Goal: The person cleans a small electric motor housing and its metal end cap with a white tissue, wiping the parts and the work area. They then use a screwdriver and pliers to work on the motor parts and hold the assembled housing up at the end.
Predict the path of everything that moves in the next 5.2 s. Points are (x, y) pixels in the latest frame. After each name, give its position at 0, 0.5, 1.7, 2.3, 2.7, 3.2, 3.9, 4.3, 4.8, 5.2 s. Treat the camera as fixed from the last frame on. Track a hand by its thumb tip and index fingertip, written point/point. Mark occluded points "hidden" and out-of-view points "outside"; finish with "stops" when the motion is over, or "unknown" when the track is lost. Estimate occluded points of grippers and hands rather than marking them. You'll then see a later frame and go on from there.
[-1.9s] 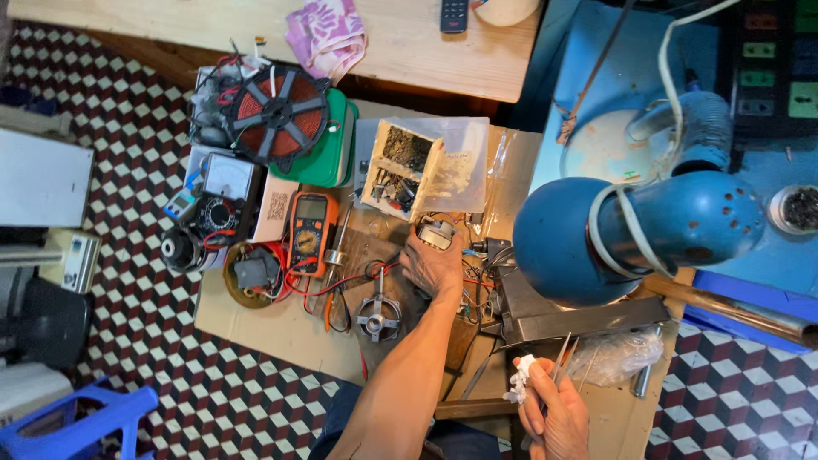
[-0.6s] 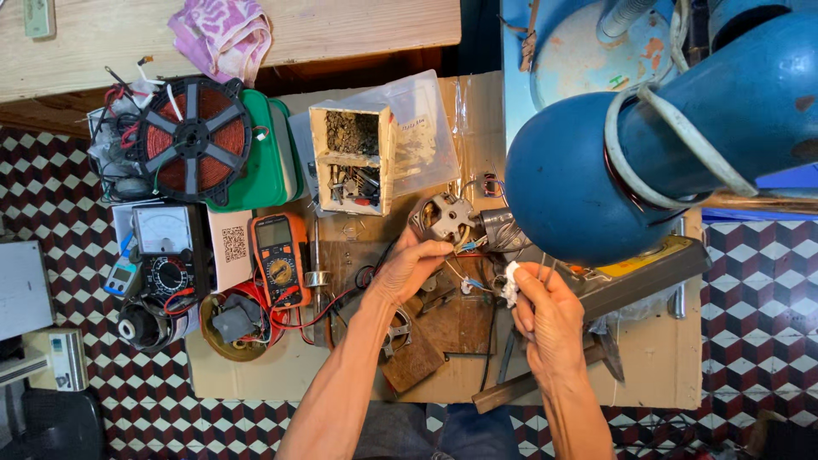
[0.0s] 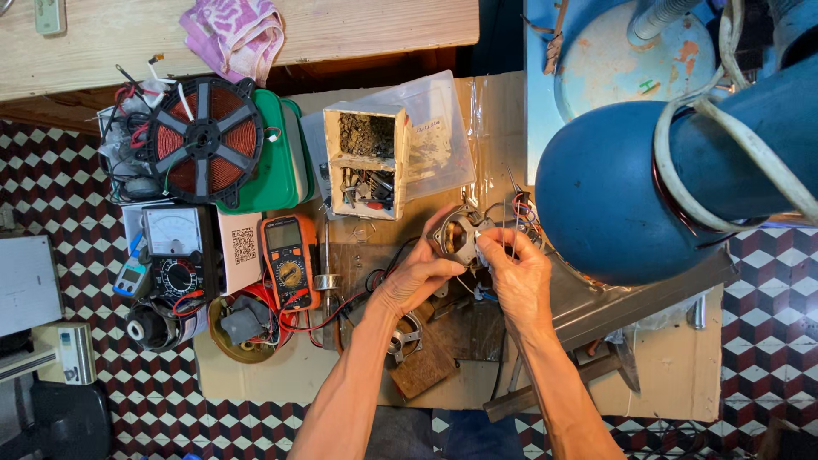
motor stator housing with wires: (456, 238) (455, 242) (461, 247) (469, 244) (473, 246) (476, 249) (476, 250) (473, 248) stops
small white tissue: (483, 250) (473, 249) (482, 272) (491, 265) (493, 273) (497, 274) (497, 270) (497, 268) (490, 258) (491, 257)
metal tweezers: (510, 230) hidden (492, 280) hidden hidden hidden hidden hidden (511, 260) (509, 258)
left hand: (459, 269)/(453, 204) (460, 249)/(453, 219) (467, 263)/(456, 218) (480, 268)/(470, 221) (486, 275)/(475, 221) (485, 277)/(476, 223) (486, 276)/(473, 223) (485, 272)/(474, 221) (481, 259)/(471, 218) (484, 265)/(471, 219)
right hand: (483, 239)/(482, 238) (486, 269)/(485, 250) (503, 288)/(500, 283) (510, 286)/(516, 284) (500, 274)/(507, 283) (511, 285)/(514, 287) (525, 286)/(513, 269) (504, 278)/(505, 286) (492, 269)/(507, 261) (493, 262)/(500, 260)

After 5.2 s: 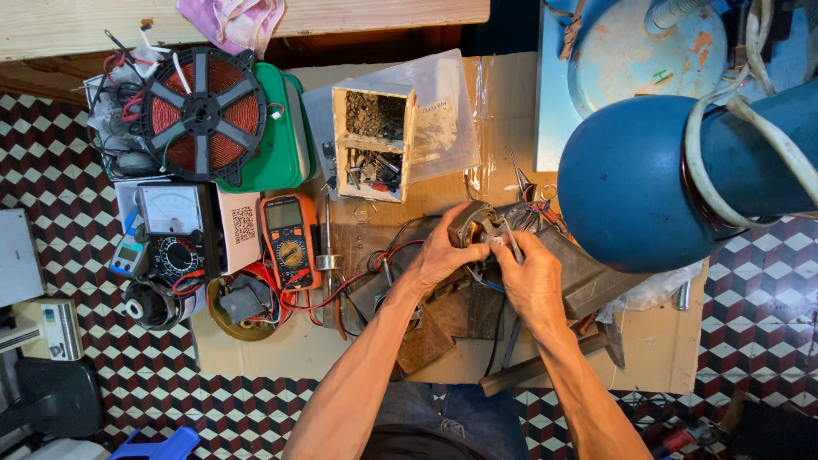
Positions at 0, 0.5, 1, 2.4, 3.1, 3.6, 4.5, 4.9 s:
metal tweezers: (511, 241) (525, 238) (548, 274) hidden (530, 270) (514, 260) (519, 276) (522, 282)
left hand: (488, 248)/(475, 203) (484, 245)/(474, 200) (475, 236)/(465, 200) (488, 252)/(469, 199) (505, 255)/(468, 204) (471, 247)/(459, 211) (483, 255)/(467, 209) (459, 223)/(460, 215)
right hand: (496, 245)/(502, 244) (502, 241)/(497, 251) (526, 270)/(525, 275) (503, 250)/(508, 250) (536, 285)/(549, 276) (523, 266)/(525, 257) (503, 251)/(509, 255) (528, 295)/(531, 291)

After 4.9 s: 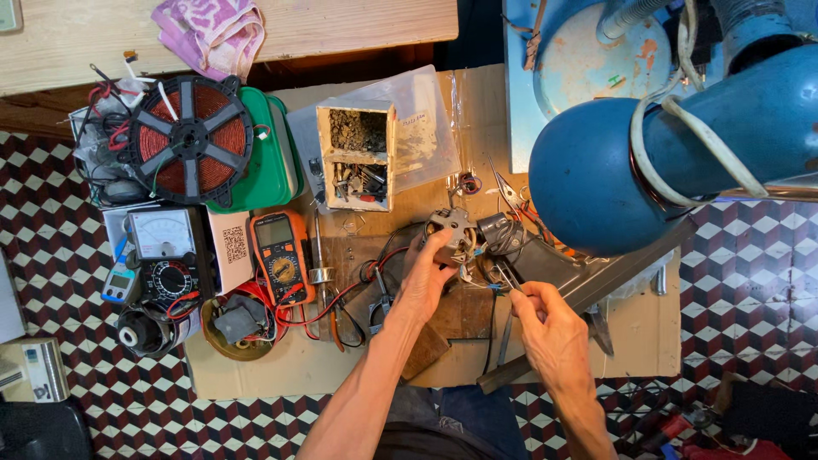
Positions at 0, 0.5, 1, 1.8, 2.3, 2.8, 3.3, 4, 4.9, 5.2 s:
motor stator housing with wires: (451, 236) (439, 224) (442, 237) (426, 223) (430, 210) stops
small white tissue: hidden hidden hidden (413, 221) (413, 221) hidden hidden (481, 256) (497, 278) (491, 285)
metal tweezers: (509, 280) (484, 296) (478, 303) (470, 312) (470, 312) (470, 312) (470, 301) (478, 298) (537, 260) (536, 256)
left hand: (446, 228)/(446, 220) (453, 226)/(419, 210) (443, 219)/(445, 218) (401, 205)/(410, 218) (418, 221)/(402, 201) (425, 209)/(426, 213) (434, 201)/(435, 205) (461, 256)/(463, 253) (476, 276)/(477, 277) (472, 282)/(469, 259)
right hand: (515, 291)/(518, 288) (485, 310)/(489, 295) (476, 298)/(489, 261) (430, 217)/(446, 189) (437, 193)/(442, 174) (493, 299)/(494, 289) (475, 319)/(477, 310) (473, 321)/(482, 310) (511, 280)/(506, 275) (505, 280)/(504, 275)

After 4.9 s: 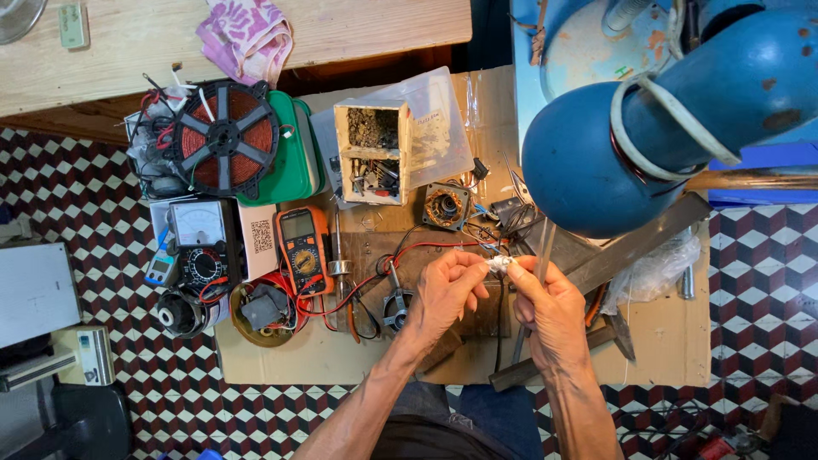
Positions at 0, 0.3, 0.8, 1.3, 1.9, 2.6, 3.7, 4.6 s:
small white tissue: (498, 263) (493, 269) (492, 274) (487, 261) (486, 269) (479, 270) (485, 274) (350, 327)
metal tweezers: (544, 250) (543, 248) (543, 252) (522, 253) (525, 251) (522, 256) (548, 255) (488, 285)
left hand: (483, 266)/(485, 268) (479, 271)/(477, 250) (477, 263)/(485, 259) (481, 272)/(488, 263) (480, 267)/(488, 259) (476, 276)/(474, 255) (456, 268)/(470, 262) (349, 332)/(359, 328)
right hand: (517, 269)/(513, 266) (512, 269)/(511, 266) (515, 272)/(514, 256) (499, 274)/(500, 270) (504, 272)/(501, 269) (502, 277)/(500, 277) (526, 269)/(516, 275) (483, 300)/(499, 285)

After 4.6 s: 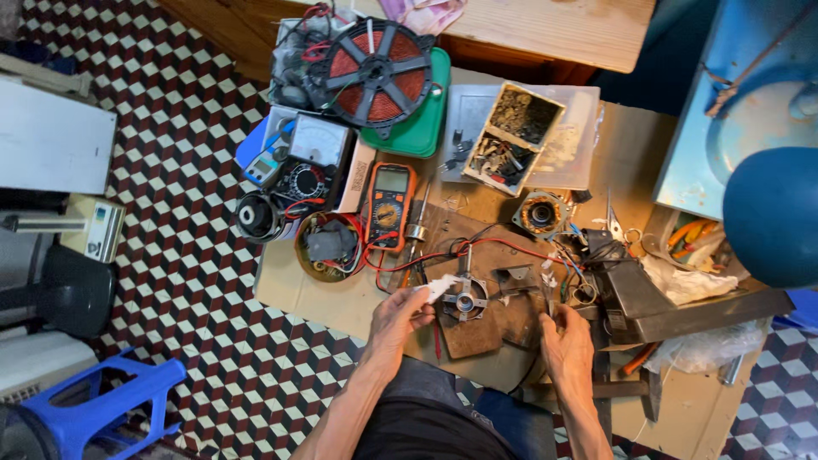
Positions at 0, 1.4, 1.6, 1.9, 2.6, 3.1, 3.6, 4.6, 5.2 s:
small white tissue: (438, 287) (425, 319) (493, 335) (584, 332) (632, 300) (639, 275) (653, 263) (640, 262) (633, 279)
metal rotor with shaft: (417, 233) (448, 329) (504, 352) (572, 371) (653, 337) (636, 292) (648, 275) (636, 296) (637, 318)
left hand: (420, 293)/(426, 294) (414, 322)/(426, 317) (471, 328)/(487, 338) (560, 328)/(574, 327) (619, 299)/(627, 288) (618, 276)/(622, 281) (638, 261)/(640, 269) (614, 260)/(621, 272) (631, 273)/(624, 275)
right hand: (545, 312)/(561, 305) (438, 354)/(464, 329) (489, 369)/(514, 342) (595, 379)/(565, 358) (628, 346)/(682, 324) (649, 306)/(632, 288) (672, 287)/(655, 273) (669, 299)/(633, 291) (665, 325)/(638, 313)

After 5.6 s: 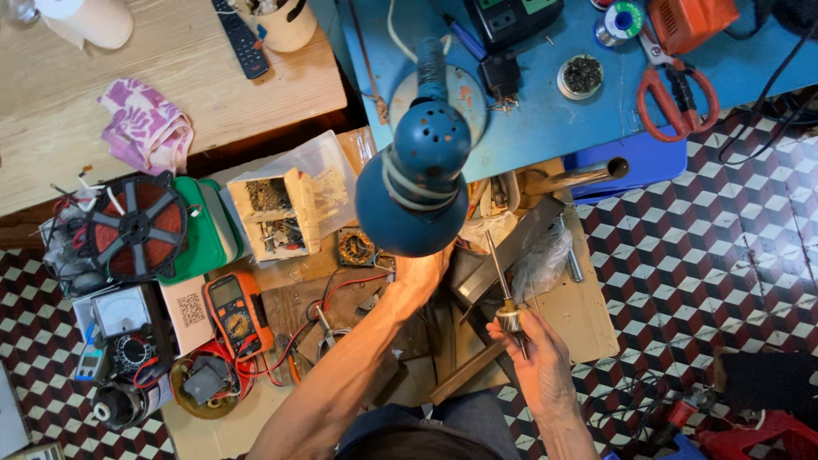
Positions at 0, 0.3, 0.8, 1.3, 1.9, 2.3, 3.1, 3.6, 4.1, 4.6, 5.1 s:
metal rotor with shaft: (511, 317) (543, 327) (486, 298) (421, 298) (406, 319) (416, 300) (425, 294) (423, 293) (422, 312) (423, 301) (418, 313)
large crumpled white tissue: (486, 233) (480, 237) (468, 245) (414, 277) (393, 298) (409, 277) (415, 270) (414, 274) stops
left hand: (440, 222)/(442, 215) (485, 226)/(506, 211) (421, 263)/(430, 254) (379, 295)/(391, 278) (382, 305)/(392, 292) (393, 294)/(403, 280) (391, 285)/(404, 273) (394, 293)/(405, 277) (395, 295)/(406, 285) stops
right hand: (528, 314)/(510, 312) (565, 325)/(540, 321) (501, 296)/(489, 286) (417, 309)/(423, 282) (421, 303)/(400, 312) (407, 312)/(418, 282) (415, 316)/(427, 275) (412, 318)/(423, 276) (436, 297)/(418, 300) (412, 321)/(424, 287) (408, 329)/(420, 293)

